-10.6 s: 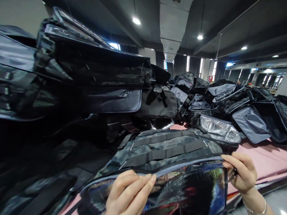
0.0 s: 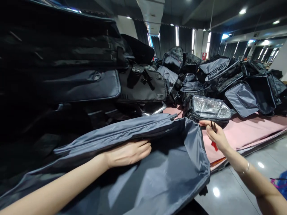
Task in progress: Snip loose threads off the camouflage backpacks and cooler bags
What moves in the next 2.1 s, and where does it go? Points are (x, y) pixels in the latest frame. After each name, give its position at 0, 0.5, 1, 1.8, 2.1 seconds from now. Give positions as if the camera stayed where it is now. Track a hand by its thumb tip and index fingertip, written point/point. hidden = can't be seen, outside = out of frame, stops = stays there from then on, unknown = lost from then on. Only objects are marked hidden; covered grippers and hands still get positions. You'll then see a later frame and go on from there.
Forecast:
camouflage bag with gray lining: hidden (139, 161) (128, 179) (128, 175) (127, 177)
red-handled thread snips: hidden (195, 117) (183, 114) (179, 109) (180, 108)

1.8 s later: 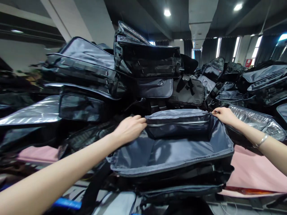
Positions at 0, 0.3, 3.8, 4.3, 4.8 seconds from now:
camouflage bag with gray lining: (173, 152) (172, 154) (152, 190) (155, 187) (161, 182)
red-handled thread snips: (217, 113) (218, 112) (180, 206) (191, 204) (208, 200)
left hand: (145, 127)/(146, 129) (141, 125)/(141, 123) unknown
right hand: (213, 113)/(212, 115) (213, 114)/(212, 116) (184, 214)/outside unknown

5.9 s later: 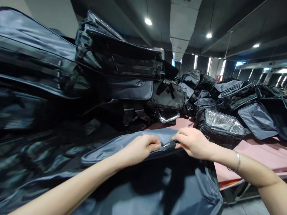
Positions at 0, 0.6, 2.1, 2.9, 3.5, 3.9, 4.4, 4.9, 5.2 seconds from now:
camouflage bag with gray lining: (143, 173) (141, 177) (122, 192) (123, 192) (123, 191) (124, 192) (128, 186) (139, 177) (131, 179)
red-handled thread snips: (175, 143) (179, 145) (153, 154) (144, 159) (147, 159) (148, 158) (154, 141) (178, 141) (181, 133)
left hand: (161, 146)/(155, 152) (162, 147)/(157, 152) (105, 176)/(116, 174) (106, 178)/(114, 177) (107, 177)/(114, 177) (109, 174)/(117, 173) (129, 150)/(129, 156) (115, 154)/(118, 153) (88, 148)/(84, 149)
right hand: (176, 145)/(175, 142) (175, 147)/(170, 144) (138, 163)/(143, 159) (135, 166)/(140, 162) (139, 166)/(143, 161) (139, 162)/(143, 160) (153, 142)/(155, 144) (178, 143)/(176, 140) (188, 132)/(181, 132)

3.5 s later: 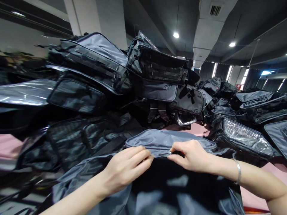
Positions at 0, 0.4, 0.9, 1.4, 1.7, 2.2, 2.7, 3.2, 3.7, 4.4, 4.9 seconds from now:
camouflage bag with gray lining: (157, 176) (157, 177) (159, 173) (167, 169) (161, 169) (177, 149) (171, 163) (172, 157) (172, 159) (171, 162) (181, 160)
red-handled thread snips: (175, 153) (176, 153) (182, 138) (201, 143) (204, 137) (212, 152) (201, 194) (199, 200) (194, 197) (195, 203) (196, 207)
left hand: (147, 160)/(151, 162) (148, 158)/(152, 159) (161, 142)/(159, 147) (151, 143)/(151, 143) (134, 134)/(130, 134) (139, 165)/(146, 162) (149, 190)/(139, 171) (168, 172)/(154, 160) (163, 172)/(152, 164) (177, 191)/(177, 195) (177, 197)/(180, 192)
right hand: (168, 158)/(171, 155) (169, 155)/(172, 154) (181, 139)/(182, 142) (201, 146)/(199, 142) (212, 137)/(204, 136) (218, 150)/(213, 150) (198, 192)/(195, 192) (196, 182)/(192, 183) (191, 180)/(191, 189) (191, 184)/(189, 193) (191, 186)/(190, 194)

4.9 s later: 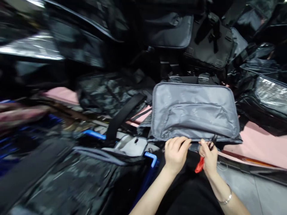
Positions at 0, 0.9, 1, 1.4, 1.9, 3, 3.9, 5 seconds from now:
camouflage bag with gray lining: (194, 116) (182, 115) (183, 113) (179, 113) (178, 113) (187, 114) (188, 112) (189, 112)
red-handled thread snips: (205, 154) (218, 145) (221, 145) (224, 139) hidden (221, 147) (223, 145) (220, 146)
left hand: (188, 145)/(191, 142) (186, 130)/(190, 133) (186, 129)/(189, 132) (186, 128)/(188, 131) (189, 123)/(189, 127) (207, 127)/(204, 128) stops
right hand: (202, 140)/(201, 144) (216, 146)/(215, 140) (218, 145)/(218, 139) (221, 140)/(221, 134) unknown

